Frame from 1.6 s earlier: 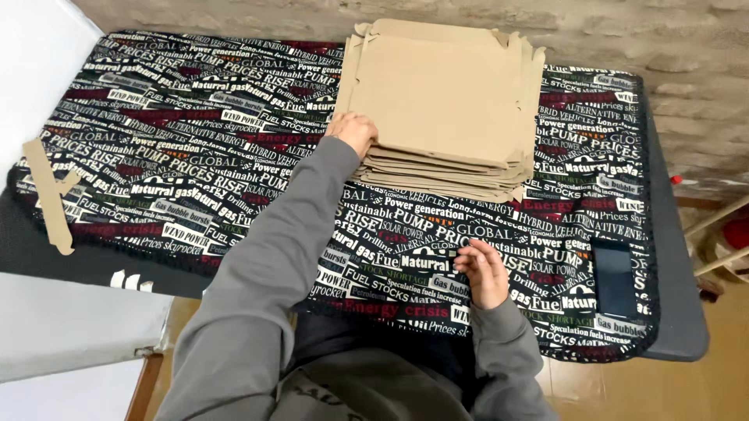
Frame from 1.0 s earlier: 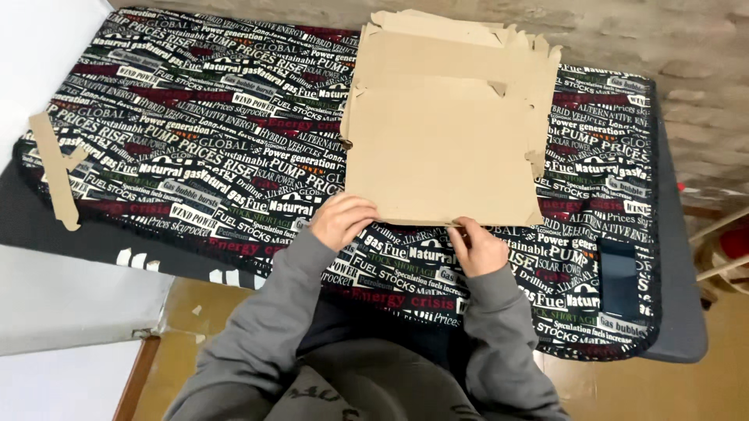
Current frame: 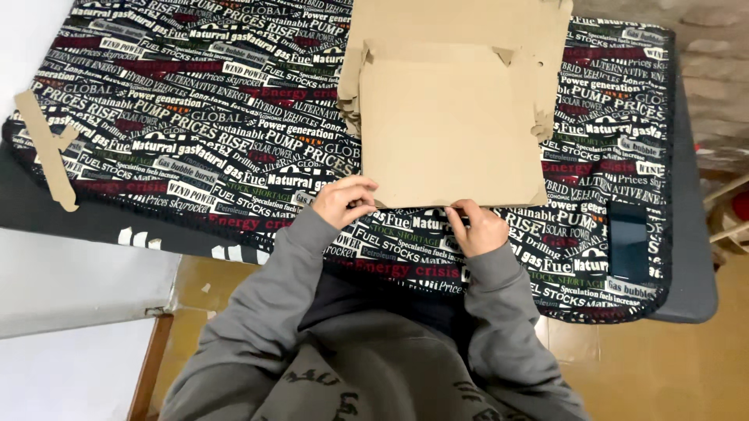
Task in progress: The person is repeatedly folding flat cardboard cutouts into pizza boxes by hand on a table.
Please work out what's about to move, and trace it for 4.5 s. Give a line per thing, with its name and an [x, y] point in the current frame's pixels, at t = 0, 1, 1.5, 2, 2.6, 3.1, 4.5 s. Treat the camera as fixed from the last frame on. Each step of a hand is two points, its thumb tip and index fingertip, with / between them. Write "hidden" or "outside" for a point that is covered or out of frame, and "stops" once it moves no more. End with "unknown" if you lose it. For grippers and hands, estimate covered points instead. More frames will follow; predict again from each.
brown cardboard pizza box lid: [452, 126] [398, 126] [403, 126] [419, 132] [422, 126] [411, 130] [406, 139]
left hand: [377, 206]/[375, 202] [403, 221]/[413, 204] [309, 191]/[312, 188] [335, 195]/[340, 194] [335, 204]/[337, 197] [369, 223]/[353, 217] [322, 208]/[319, 201]
right hand: [450, 213]/[456, 209] [436, 241]/[444, 219] [482, 217]/[482, 216] [488, 221]/[487, 219] [477, 232]/[474, 226] [494, 212]/[503, 190] [463, 239]/[460, 235]

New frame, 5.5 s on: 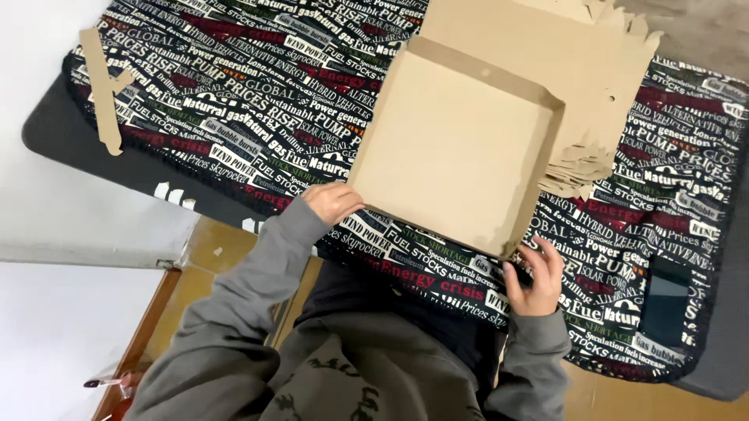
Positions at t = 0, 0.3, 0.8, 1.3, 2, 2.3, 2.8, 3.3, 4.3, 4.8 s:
brown cardboard pizza box lid: [456, 150] [322, 85] [212, 69] stops
brown cardboard pizza box base: [527, 49] [527, 49] [527, 49] [544, 67] [493, 149] [493, 159] [502, 167] [502, 165] [472, 175] [472, 176]
left hand: [363, 209]/[362, 207] [309, 195]/[306, 194] [332, 108]/[327, 87] [412, 92]/[414, 92] [393, 209]/[399, 208] [399, 212]/[399, 212] [402, 226]/[399, 225] [399, 225]/[410, 213] [371, 218]/[370, 214] [369, 226]/[373, 226]
right hand: [504, 261]/[515, 249] [503, 260]/[516, 244] [510, 258]/[509, 262] [512, 259]/[510, 265] [513, 224]/[523, 217] [495, 239]/[508, 237] [500, 243]/[514, 245] [490, 254]/[503, 245] [451, 252]/[462, 226] [463, 256]/[458, 243]

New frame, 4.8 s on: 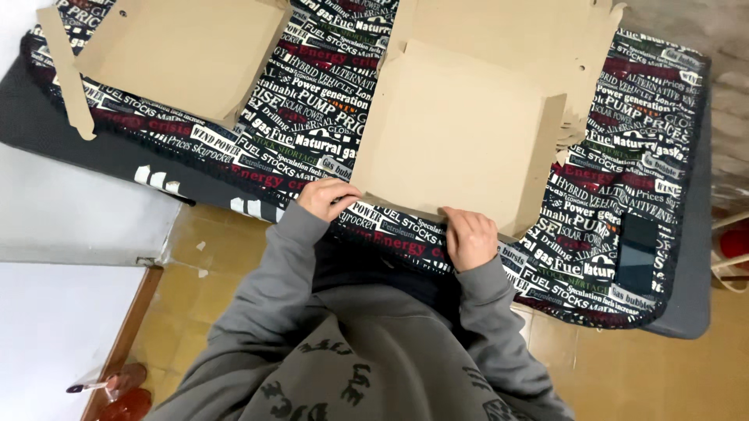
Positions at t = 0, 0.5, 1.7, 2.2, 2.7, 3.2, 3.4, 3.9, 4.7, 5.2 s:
brown cardboard pizza box lid: [185, 49] [185, 49] [185, 49] [185, 49] [187, 42] [303, 55] [467, 98] [472, 174] [462, 159] [459, 154]
brown cardboard pizza box base: [456, 138] [472, 140] [455, 160] [453, 157] [450, 160] [452, 159] [476, 233] [476, 233] hidden hidden
left hand: [357, 198]/[362, 198] [384, 201]/[391, 191] [350, 206]/[354, 198] [347, 203]/[345, 176] [247, 112]/[230, 106] [270, 173]/[265, 174] [288, 213]/[301, 183] [377, 229]/[362, 202] [376, 214]/[359, 185] [368, 206]/[353, 184]
right hand: [450, 222]/[445, 210] [450, 228]/[437, 220] [517, 215]/[536, 183] [428, 252]/[427, 240] [469, 259]/[474, 243] [492, 254]/[503, 236] [512, 257]/[539, 224] [539, 260]/[550, 245] [502, 239]/[523, 227] [507, 229]/[522, 217]

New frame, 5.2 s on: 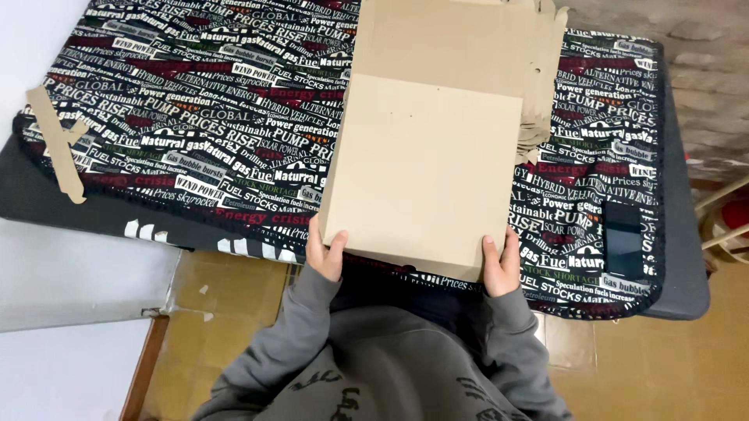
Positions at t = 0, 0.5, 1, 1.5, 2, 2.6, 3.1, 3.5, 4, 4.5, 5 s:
brown cardboard pizza box lid: [424, 170] [421, 172] [424, 164] [359, 231] [353, 233] [347, 253] [375, 255] [410, 202] [317, 123] [148, 62] [117, 19]
left hand: [347, 232]/[331, 212] [332, 229]/[320, 212] [312, 239]/[308, 210] [251, 140]/[235, 114] [264, 155]/[270, 143] [244, 174]/[263, 163] [269, 183]/[291, 166] [321, 251]/[313, 206] [228, 197]/[222, 167] [164, 119]/[133, 127] [176, 78]/[124, 78]
right hand: [486, 234]/[499, 220] [487, 246]/[498, 232] [488, 248]/[501, 230] [468, 263]/[468, 241] [466, 264]/[468, 245] [455, 276]/[449, 259] [474, 232]/[472, 209] [496, 206]/[500, 191] [482, 209]/[481, 188] [468, 223]/[465, 209] [462, 226]/[460, 213]

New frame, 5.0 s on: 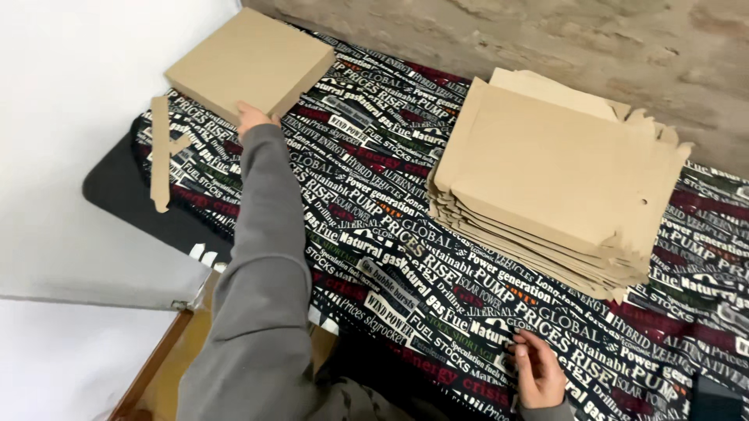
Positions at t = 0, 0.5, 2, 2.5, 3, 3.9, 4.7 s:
brown cardboard pizza box lid: [250, 64] [246, 100] stops
brown cardboard pizza box cutout: [548, 166] [553, 164] [537, 256] [476, 255] [474, 240] [510, 271] [458, 261]
left hand: [280, 116]/[236, 108] [440, 179]/[443, 179] [436, 314]/[441, 296] [379, 250]/[383, 240] [459, 355]/[456, 351] [445, 353]/[439, 349] [360, 285]/[363, 269]
right hand: [524, 349]/[524, 332] [515, 349]/[516, 328] [503, 330]/[516, 327] [541, 368]/[548, 350] [497, 339]/[495, 329] [487, 349]/[486, 345] [539, 358]/[542, 342]

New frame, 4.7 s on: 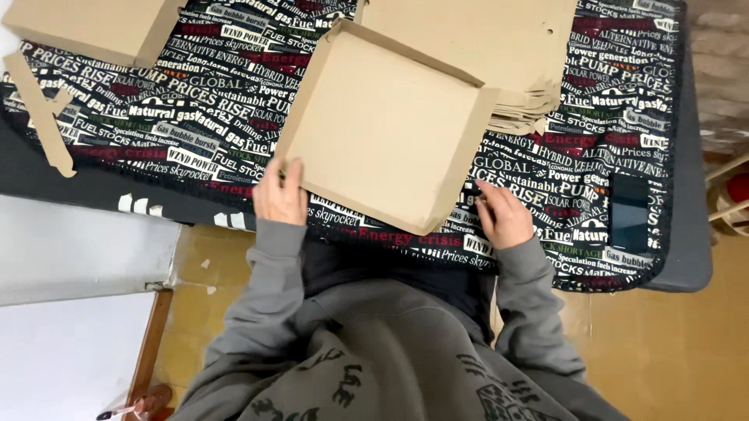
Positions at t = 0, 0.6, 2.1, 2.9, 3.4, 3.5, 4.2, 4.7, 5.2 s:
brown cardboard pizza box cutout: [384, 126] [400, 111] [428, 111] [255, 80] [219, 109] stops
brown cardboard pizza box cutout: [468, 33] [468, 33] [468, 33] [468, 33] [468, 33] [468, 33] [518, 43] [468, 112] [488, 111]
left hand: [302, 183]/[297, 164] [415, 228]/[409, 227] [394, 209]/[388, 211] [321, 175]/[319, 184] [320, 131]/[300, 120] [350, 100]/[344, 85] [396, 122]/[404, 119] [373, 192]/[374, 187] [394, 192]/[396, 186]
right hand: [480, 198]/[479, 181] [434, 217]/[438, 196] [438, 220]/[451, 192] [448, 217]/[452, 201] [446, 218]/[447, 208] [446, 220]/[448, 209] [467, 210]/[486, 184] [462, 194]/[473, 193] [452, 203]/[460, 200]

